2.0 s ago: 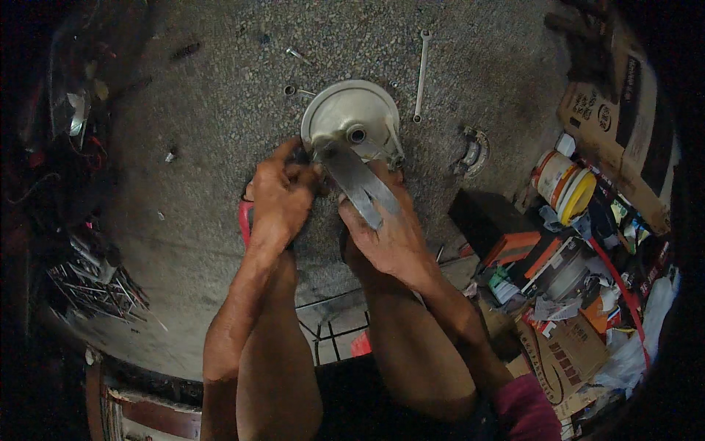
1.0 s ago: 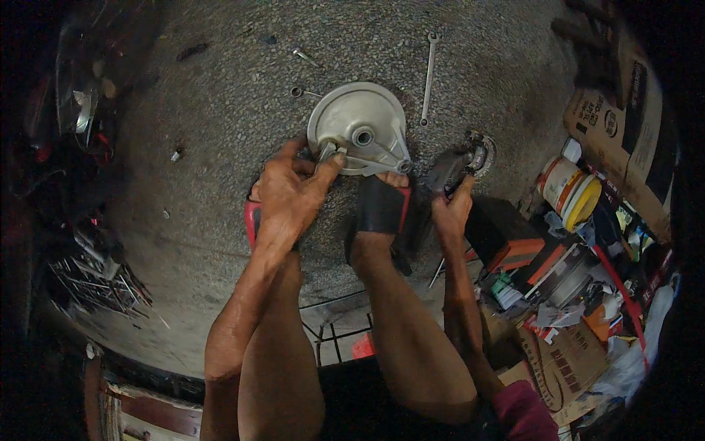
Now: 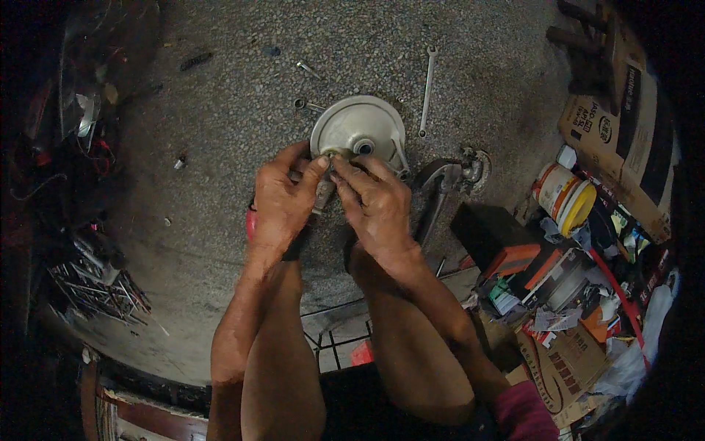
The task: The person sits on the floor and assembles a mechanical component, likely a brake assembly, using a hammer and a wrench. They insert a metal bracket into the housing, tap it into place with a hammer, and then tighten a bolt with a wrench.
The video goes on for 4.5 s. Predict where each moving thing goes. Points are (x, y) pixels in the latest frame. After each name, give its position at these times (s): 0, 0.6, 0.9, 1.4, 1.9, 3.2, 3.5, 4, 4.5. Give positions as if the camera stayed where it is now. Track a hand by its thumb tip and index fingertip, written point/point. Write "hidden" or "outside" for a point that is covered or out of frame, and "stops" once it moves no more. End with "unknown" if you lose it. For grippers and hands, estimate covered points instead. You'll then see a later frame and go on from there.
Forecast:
small steel bolt: (308, 69) (308, 69) (308, 69) (310, 67) (306, 142) (315, 146) (319, 148) stops
left hand: (322, 159)/(314, 148) (289, 124)/(285, 121) (296, 96)/(296, 77) (294, 74)/(296, 58) (291, 145)/(297, 129) (301, 152)/(305, 136) (306, 152)/(310, 137) stops
right hand: (341, 183)/(338, 160) (353, 170)/(357, 154) (389, 162)/(394, 151) (378, 169)/(382, 158) (345, 181)/(349, 171) (344, 177)/(348, 166) stops

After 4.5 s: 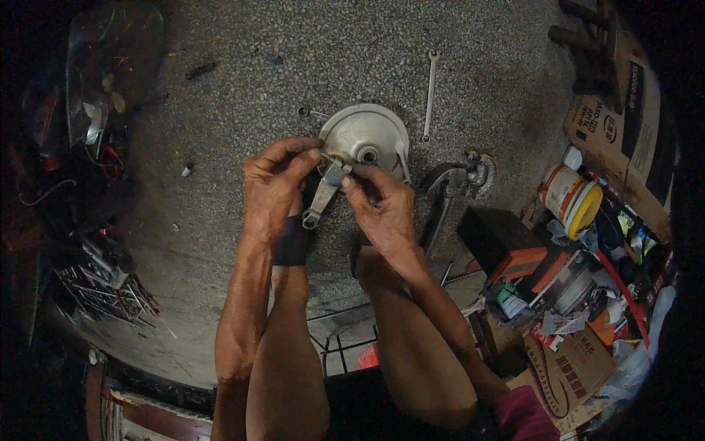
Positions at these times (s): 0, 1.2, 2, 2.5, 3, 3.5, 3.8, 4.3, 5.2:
metal brake lever arm: (325, 192) (323, 193) (323, 191) (326, 193) (333, 195) (333, 195) (333, 195) (334, 195) (334, 204)
left hand: (315, 156)/(315, 146) (314, 157)/(313, 147) (316, 152)/(315, 153) (313, 158)/(314, 152) (316, 165)/(316, 157) (315, 167)/(317, 155) (315, 160)/(315, 159) (314, 161)/(315, 161) (332, 183)/(327, 176)
right hand: (347, 182)/(352, 169) (345, 181)/(350, 168) (318, 187)/(316, 192) (326, 184)/(314, 189) (330, 194)/(320, 198) (326, 200)/(319, 208) (326, 197)/(320, 208) (325, 198)/(319, 208) (341, 172)/(353, 163)

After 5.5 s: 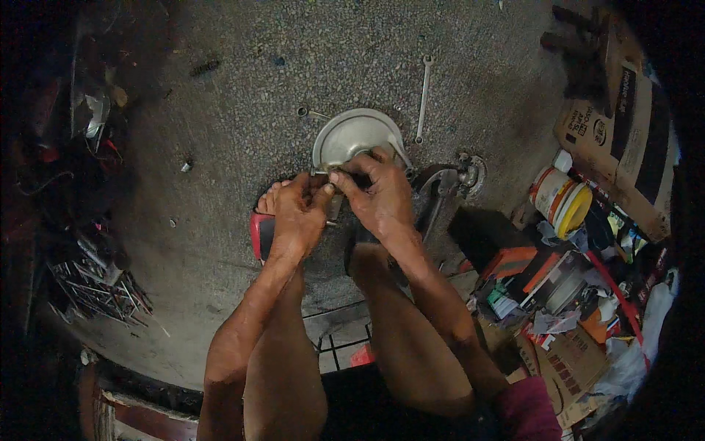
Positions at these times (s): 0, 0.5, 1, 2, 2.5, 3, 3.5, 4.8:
claw hammer: (443, 181) (443, 181) (443, 181) (443, 181) (443, 181) (443, 181) (443, 181) (400, 200)
small steel bolt: (321, 173) (332, 164) (327, 163) (331, 163) (330, 163) (326, 163) (285, 116) (285, 116)
metal brake lever arm: (334, 203) (332, 199) (333, 192) (333, 195) (333, 195) (333, 194) (335, 196) (339, 179)
left hand: (330, 187)/(322, 184) (320, 165)/(322, 165) (318, 168)/(320, 158) (318, 162)/(326, 159) (319, 163)/(325, 158) (310, 154)/(309, 174) (283, 152)/(279, 153) (333, 188)/(333, 165)
right hand: (336, 175)/(347, 168) (336, 176)/(355, 159) (323, 185)/(350, 160) (323, 184)/(349, 162) (327, 184)/(349, 165) (325, 179)/(349, 162) (430, 165)/(440, 158) (377, 235)/(387, 202)

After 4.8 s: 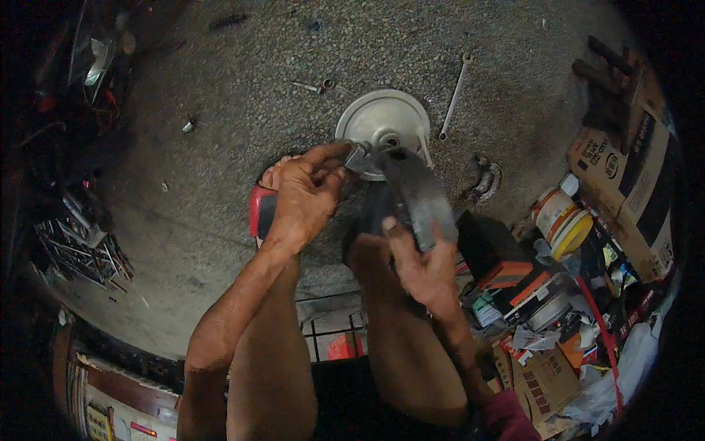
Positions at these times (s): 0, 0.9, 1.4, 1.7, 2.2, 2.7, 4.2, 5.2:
claw hammer: (419, 196) (392, 200) (388, 197) (369, 193) (470, 193) (442, 195) (449, 189) (449, 189)
small steel bolt: (307, 86) (307, 86) (307, 86) (307, 86) (307, 86) (307, 86) (347, 151) (356, 152)
metal brake lever arm: (351, 164) (342, 174) (346, 169) (348, 166) (350, 162) (349, 182) stops
left hand: (344, 173)/(347, 148) (332, 177)/(328, 159) (337, 177)/(331, 157) (336, 174)/(328, 161) (360, 171)/(336, 155) (343, 151)/(329, 152) (335, 156)/(344, 146) (337, 153)/(348, 138)
right hand: (387, 230)/(401, 196) (362, 231)/(380, 205) (370, 233)/(393, 195) (357, 225)/(367, 217) (443, 203)/(458, 200) (428, 209)/(447, 206) (378, 189)/(390, 177) (356, 173)/(362, 161)

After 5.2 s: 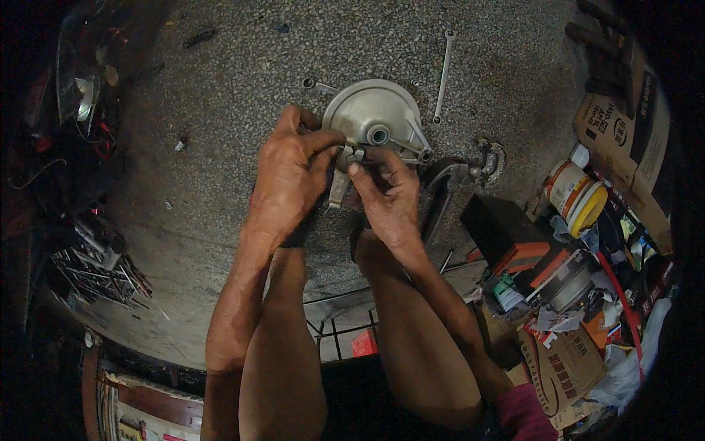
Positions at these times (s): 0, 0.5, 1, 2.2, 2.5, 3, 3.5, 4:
left hand: (328, 151)/(336, 134) (331, 151)/(337, 134) (345, 162)/(334, 143) (334, 168)/(331, 144) (334, 169)/(330, 145) (336, 168)/(334, 144) stops
right hand: (351, 168)/(357, 155) (339, 183)/(344, 181) (352, 189)/(366, 173) (366, 157)/(361, 158) (369, 158)/(363, 156) (373, 159)/(368, 157) (370, 159)/(364, 156) (374, 160)/(370, 152)

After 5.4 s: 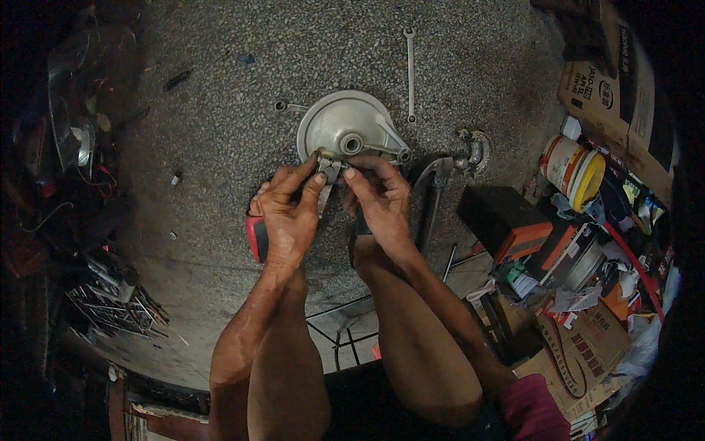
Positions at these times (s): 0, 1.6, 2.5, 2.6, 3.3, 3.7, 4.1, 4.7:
right hand: (348, 172)/(350, 162) (356, 160)/(353, 164) (356, 158)/(352, 160) (356, 159)/(351, 161) (352, 151)/(354, 150) (345, 158)/(349, 156) stops

